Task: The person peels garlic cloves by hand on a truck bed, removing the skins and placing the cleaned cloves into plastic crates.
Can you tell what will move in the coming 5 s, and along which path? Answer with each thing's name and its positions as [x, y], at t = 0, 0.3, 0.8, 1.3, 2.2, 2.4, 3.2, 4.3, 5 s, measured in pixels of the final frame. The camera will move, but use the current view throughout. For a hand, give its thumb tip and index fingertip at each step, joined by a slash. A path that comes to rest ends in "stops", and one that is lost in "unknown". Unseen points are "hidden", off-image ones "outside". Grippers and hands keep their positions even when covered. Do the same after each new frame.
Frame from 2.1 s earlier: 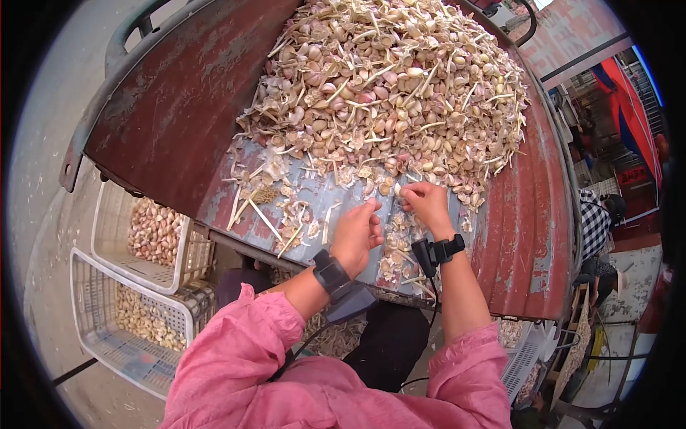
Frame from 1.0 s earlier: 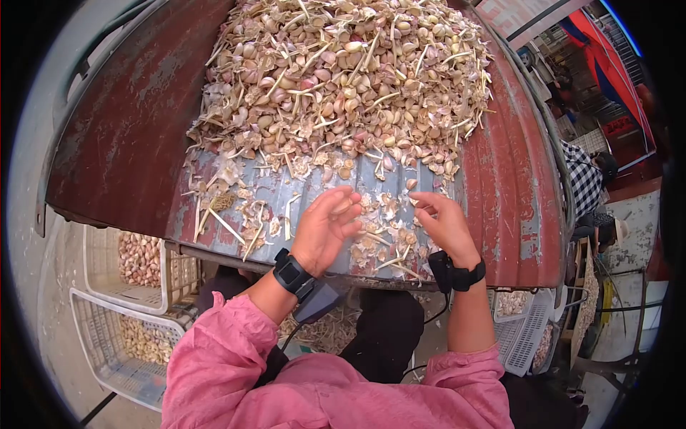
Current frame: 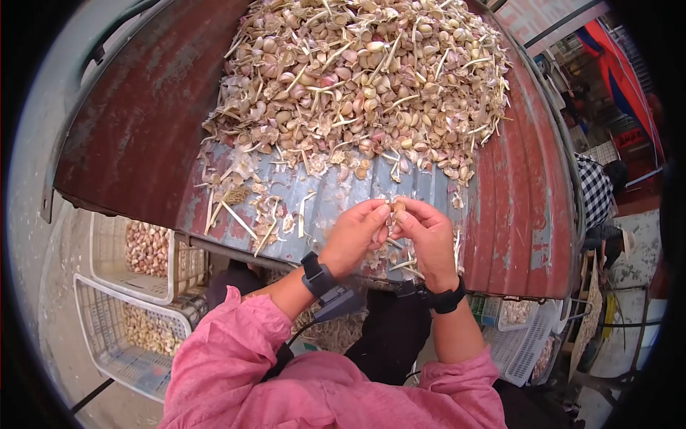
pale pink garlic clove: hidden hidden hidden [386, 202] [354, 187] [406, 262] hidden hidden hidden
handful of garlic cloves: hidden [376, 226] [357, 217] [354, 215] [346, 209] [373, 265] hidden hidden hidden
round tan garlic clove: hidden hidden hidden hidden [376, 178] [381, 194] [402, 199] [399, 203] [392, 219]
left hand: [382, 206]/[394, 207] [377, 198]/[393, 199] [351, 195]/[362, 201] [375, 202]/[383, 201] [345, 186]/[352, 180] [395, 267]/[406, 247] outside [411, 394]/[432, 383] [391, 217]/[390, 214]
right hand: [401, 213]/[397, 200] [419, 208]/[403, 195] [414, 170]/[415, 163] [391, 207]/[394, 197] [382, 184]/[378, 172] [409, 202]/[404, 189] [410, 199]/[402, 191] [408, 202]/[400, 191] [401, 217]/[392, 211]

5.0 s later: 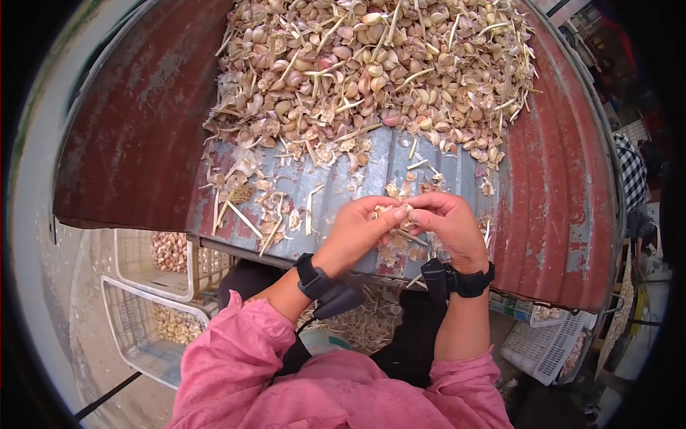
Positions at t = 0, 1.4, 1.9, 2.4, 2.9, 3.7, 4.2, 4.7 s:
handful of garlic cloves: hidden hidden [378, 231] [357, 201] [355, 209] [369, 212] [389, 279] hidden
round tan garlic clove: [405, 213] [396, 199] [397, 208] hidden hidden hidden hidden hidden
pink garlic clove: hidden hidden hidden hidden [388, 164] [390, 197] [412, 249] hidden
left hand: [402, 212]/[403, 207] [390, 199]/[387, 198] [385, 201]/[390, 208] [343, 180]/[354, 177] [351, 183]/[361, 181] [393, 204]/[397, 189] [403, 252]/[425, 247] outside
right hand: [414, 211]/[405, 204] [401, 196]/[388, 197] [399, 209]/[396, 205] [392, 167]/[389, 157] [389, 171]/[393, 162] [404, 192]/[403, 197] [429, 174]/[424, 178] [397, 194]/[395, 177]

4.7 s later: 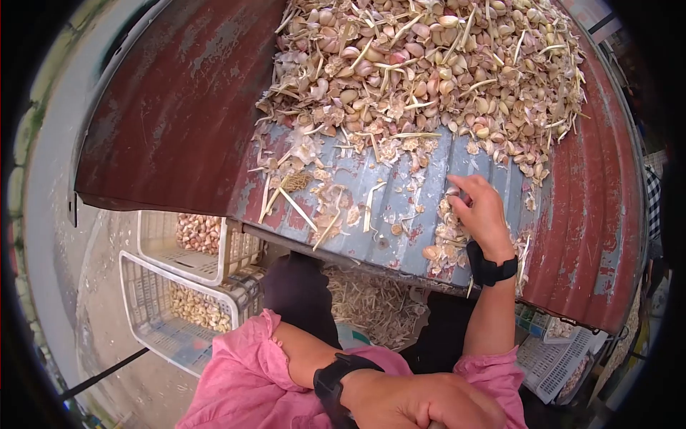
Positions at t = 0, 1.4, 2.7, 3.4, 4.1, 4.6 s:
handful of garlic cloves: hidden [448, 239] [163, 227] hidden hidden hidden
beige garlic clove: hidden hidden hidden [514, 151] [473, 212] hidden
left hand: outside [444, 200]/[460, 208] [138, 230]/[161, 219] [402, 156]/[417, 156] [462, 198]/[475, 210] [421, 173]/[437, 171]
right hand: [457, 200]/[456, 183] outside [417, 168]/[420, 158] [519, 156]/[515, 149] [477, 216]/[476, 204] [460, 179]/[463, 172]

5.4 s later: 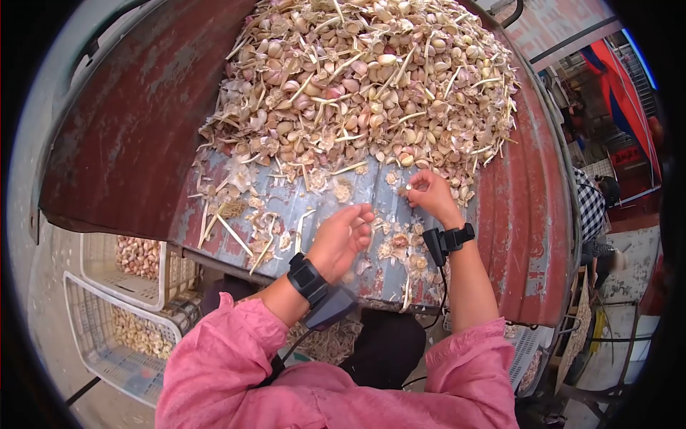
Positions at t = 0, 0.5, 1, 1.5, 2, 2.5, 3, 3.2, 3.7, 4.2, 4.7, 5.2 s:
small cream garlic clove: [408, 188] [397, 233] [369, 222] hidden hidden hidden hidden hidden hidden hidden hidden hidden
white peeled garlic clove: hidden hidden hidden [394, 184] [230, 309] hidden hidden hidden hidden hidden hidden hidden
orange-tan garlic clove: hidden hidden hidden [381, 194] [381, 194] [380, 193] [387, 223] [381, 225] [377, 219] hidden hidden hidden
handful of garlic cloves: hidden hidden hidden [359, 225] [367, 227] [353, 224] [373, 241] [371, 237] [363, 236] [391, 389] [370, 311] [356, 262]
beige garlic clove: hidden hidden hidden hidden hidden hidden hidden hidden hidden [405, 161] [400, 197] [425, 202]
left hand: [356, 208]/[368, 208] [382, 223]/[392, 235] [366, 214]/[372, 213] [361, 209]/[373, 207] [363, 213]/[373, 213] [353, 209]/[364, 208] [379, 216]/[390, 230] [376, 213]/[384, 222] [373, 211]/[381, 217] [433, 402]/[456, 406] outside outside
right hand: [407, 192]/[411, 185] [393, 236]/[400, 232] [428, 219]/[421, 203] [397, 192]/[394, 190] [285, 317]/[267, 259] [380, 194]/[380, 191] [392, 229]/[388, 218] [389, 229]/[398, 229] [408, 215]/[402, 231] [410, 171]/[406, 161] [407, 192]/[396, 189] [431, 198]/[419, 193]

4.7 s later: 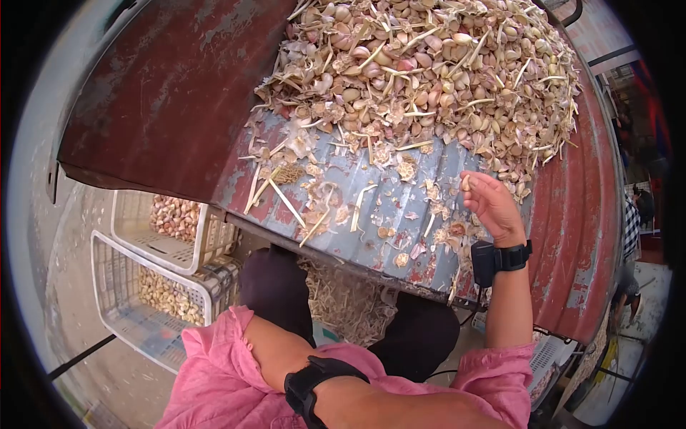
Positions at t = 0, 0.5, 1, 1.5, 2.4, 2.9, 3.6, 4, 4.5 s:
orange-tan garlic clove: hidden hidden [426, 195] [427, 200] [416, 189] [409, 197] hidden hidden hidden
handful of garlic cloves: [447, 305] [429, 248] [416, 213] [418, 214] [407, 206] [404, 211] [415, 217] [409, 214] [406, 210]
beige garlic clove: [466, 183] [492, 192] hidden hidden hidden hidden hidden hidden hidden
left hand: outside outside [421, 185]/[435, 186] [422, 192]/[435, 193] [408, 178]/[420, 174] [402, 184]/[413, 184] [414, 189]/[427, 192] [410, 188]/[420, 190] [406, 186]/[417, 187]
right hand: [474, 180]/[462, 174] [500, 190]/[487, 182] [552, 420]/[550, 408] outside [459, 166]/[461, 163] [448, 148]/[449, 144] [454, 154]/[454, 146] [445, 174]/[450, 167] [500, 153]/[499, 143]

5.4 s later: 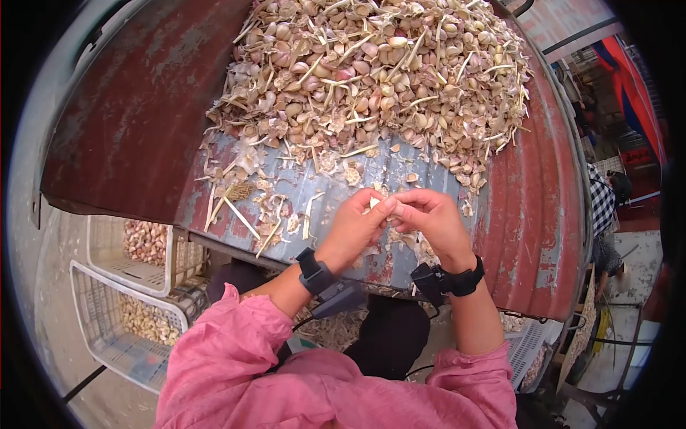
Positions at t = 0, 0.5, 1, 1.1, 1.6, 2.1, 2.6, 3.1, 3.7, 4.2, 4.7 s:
handful of garlic cloves: hidden hidden [373, 237] [385, 282] [395, 417] [401, 405] [367, 235] [368, 235] [360, 218] [365, 214] [387, 230]
large tan garlic clove: [390, 206] [379, 200] [394, 215] [422, 261] [407, 243] [395, 228] [384, 216] [384, 216] [372, 202] hidden hidden
slim cream garlic clove: hidden hidden [409, 206] [416, 207] [427, 218] [429, 222] hidden hidden hidden hidden hidden
papery pale garlic clove: hidden hidden hidden hidden hidden hidden hidden hidden hidden [460, 169] [403, 214]
left hand: [391, 201]/[392, 204] [371, 193]/[375, 194] [388, 206]/[397, 215] [411, 246]/[425, 262] outside outside [377, 205]/[388, 205] [372, 202]/[389, 204] [357, 189]/[370, 190] [362, 186]/[373, 191] [396, 206]/[407, 207]
right hand: [399, 206]/[393, 200] [384, 208]/[387, 218] [428, 190]/[411, 201] [429, 195]/[416, 197] [438, 212]/[427, 203] [437, 220]/[427, 207] outside outside [415, 225]/[414, 216] [459, 169]/[465, 164] [408, 223]/[405, 206]

